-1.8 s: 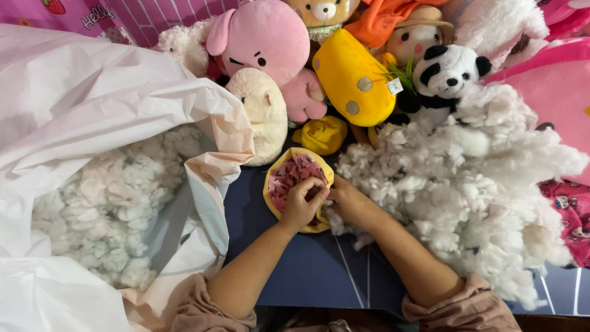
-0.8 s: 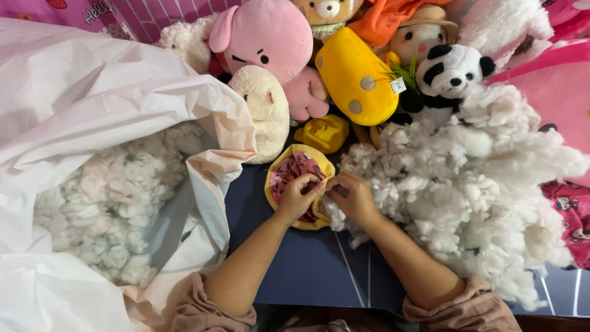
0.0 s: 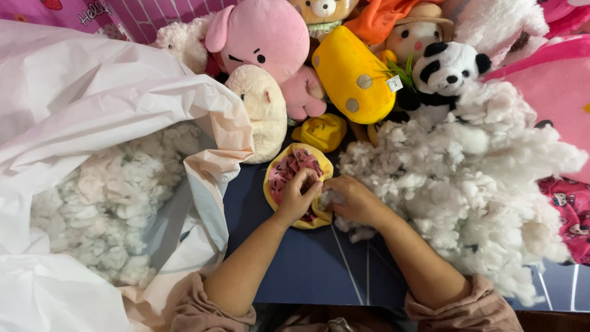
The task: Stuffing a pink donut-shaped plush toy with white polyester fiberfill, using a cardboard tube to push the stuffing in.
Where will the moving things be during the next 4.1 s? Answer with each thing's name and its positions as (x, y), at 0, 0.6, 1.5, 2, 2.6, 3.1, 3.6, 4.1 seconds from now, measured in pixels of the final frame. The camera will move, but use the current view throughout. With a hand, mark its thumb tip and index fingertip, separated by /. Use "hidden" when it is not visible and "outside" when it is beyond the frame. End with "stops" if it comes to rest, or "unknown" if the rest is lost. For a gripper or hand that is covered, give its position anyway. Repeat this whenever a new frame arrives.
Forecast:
tuft of white fiberfill: (333, 202) (334, 207) (336, 213) (332, 202) (332, 199) (331, 207) (331, 210) (331, 214)
left hand: (321, 183)/(318, 180) (311, 202)/(319, 176) (324, 185)/(326, 181) (317, 205)/(323, 173) (323, 205)/(326, 179) (317, 199)/(322, 175) (323, 185)/(319, 196) (318, 180)/(322, 189)
right hand: (333, 206)/(322, 188) (329, 198)/(325, 186) (323, 197)/(321, 191) (331, 200)/(324, 186) (329, 190)/(329, 179) (323, 198)/(321, 188) (329, 190)/(327, 185) (323, 199)/(320, 188)

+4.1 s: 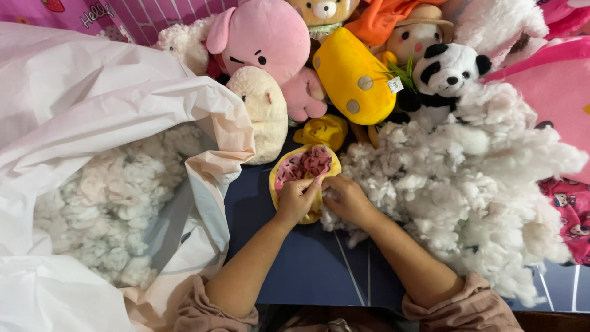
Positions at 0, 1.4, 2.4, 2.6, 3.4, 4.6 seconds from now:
tuft of white fiberfill: (330, 214) (323, 216) (328, 211) (322, 218) (335, 195) (328, 191)
left hand: (318, 181)/(322, 190) (311, 178)/(317, 181) (315, 181)/(317, 177) (312, 179)/(316, 180) (316, 176)/(319, 172) (310, 178)/(314, 176)
right hand: (323, 199)/(319, 189) (313, 203)/(313, 193) (321, 191)/(323, 192) (324, 210)/(313, 196) (343, 209)/(334, 171) (326, 187)/(328, 181)

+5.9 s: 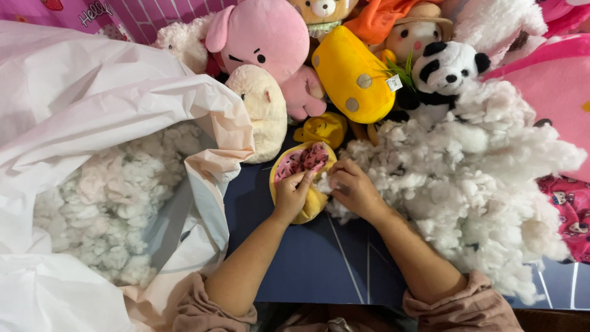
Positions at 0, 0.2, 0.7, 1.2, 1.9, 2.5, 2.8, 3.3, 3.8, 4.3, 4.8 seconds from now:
tuft of white fiberfill: (324, 185) (323, 185) (320, 187) (323, 186) hidden hidden hidden (338, 190) (324, 195) stops
left hand: (310, 175)/(314, 172) (315, 176)/(320, 174) (313, 177)/(317, 174) (315, 178)/(320, 174) (316, 177)/(326, 179) (319, 178)/(325, 178) (332, 196)/(325, 171) (323, 203)/(326, 162) (316, 200)/(312, 173) (316, 204)/(305, 171) (312, 207)/(323, 176)
right hand: (331, 190)/(332, 183) (327, 190)/(325, 179) (321, 198)/(313, 197) (321, 188)/(324, 175) (316, 227)/(313, 217) (318, 205)/(319, 197) (318, 216)/(314, 206) (341, 202)/(339, 178) (324, 196)/(317, 186) (323, 190)/(317, 183) (323, 191)/(322, 186)

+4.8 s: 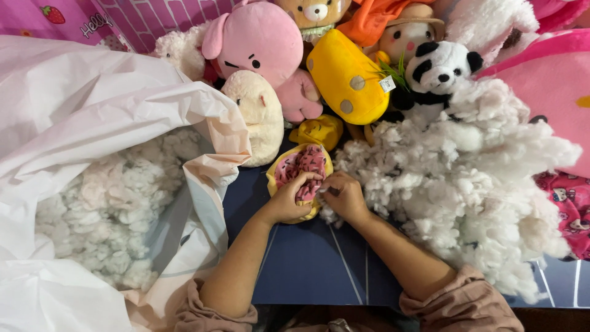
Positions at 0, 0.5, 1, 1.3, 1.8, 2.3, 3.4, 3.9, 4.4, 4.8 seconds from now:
tuft of white fiberfill: (324, 197) (322, 199) (324, 201) (328, 208) hidden hidden (324, 185) (323, 186) hidden hidden
left hand: (311, 208)/(322, 177) (314, 209)/(321, 176) (312, 204)/(317, 167) (312, 204)/(314, 164) (309, 201)/(310, 159) (317, 208)/(316, 161) (319, 206)/(323, 170) (316, 207)/(318, 168) stops
right hand: (322, 193)/(321, 188) (310, 201)/(310, 191) (318, 189)/(317, 187) (317, 193)/(317, 188) (319, 204)/(312, 193) (324, 210)/(316, 188) (327, 186)/(327, 174) (326, 189)/(324, 180) (325, 209)/(307, 192) (327, 204)/(311, 193)

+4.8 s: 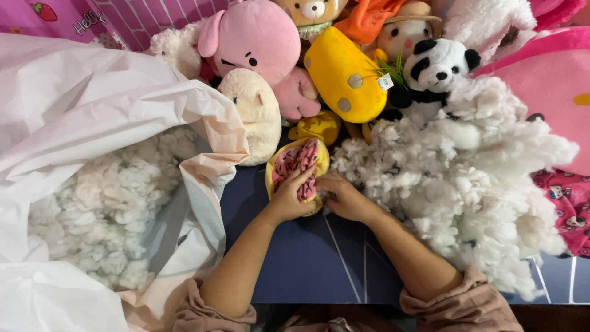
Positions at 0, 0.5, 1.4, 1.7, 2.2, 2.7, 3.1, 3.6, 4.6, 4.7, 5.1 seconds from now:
left hand: (315, 207)/(316, 166) (316, 207)/(317, 166) (315, 205)/(315, 164) (316, 208)/(317, 166) (316, 208)/(318, 166) (312, 205)/(316, 164) (316, 203)/(294, 186) (314, 203)/(296, 182) (303, 201)/(306, 175) stops
right hand: (326, 202)/(310, 190) (320, 192)/(316, 189) (328, 203)/(328, 182) (321, 188)/(328, 178) (321, 183)/(319, 179) (309, 219)/(310, 191) (314, 212)/(315, 190) (319, 204)/(307, 197) (313, 193)/(308, 191) (314, 193)/(312, 191) (318, 200)/(311, 194)

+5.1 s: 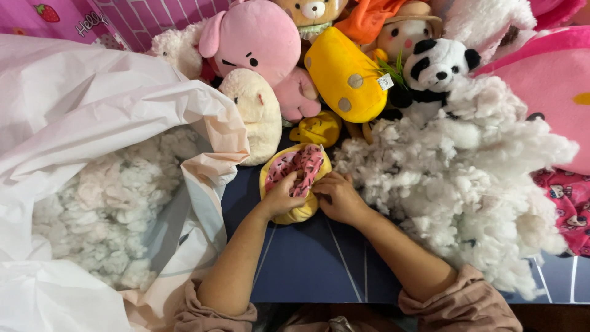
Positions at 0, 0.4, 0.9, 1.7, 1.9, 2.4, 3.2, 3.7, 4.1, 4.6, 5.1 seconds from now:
left hand: (302, 203)/(310, 175) (307, 209)/(311, 177) (306, 207)/(309, 176) (303, 200)/(302, 173) (307, 203)/(308, 174) (308, 207)/(310, 176) (311, 206)/(312, 175) (319, 209)/(311, 171) (318, 200)/(300, 195) (316, 210)/(313, 178) (315, 205)/(309, 176)
right hand: (318, 200)/(312, 194) (325, 215)/(324, 209) (322, 190)/(321, 184) (324, 190)/(317, 176) (326, 177)/(325, 171) (325, 189)/(316, 185) (323, 198)/(318, 194) (324, 209)/(310, 196) (322, 200)/(317, 199) (325, 199)/(317, 180) (322, 198)/(313, 198)

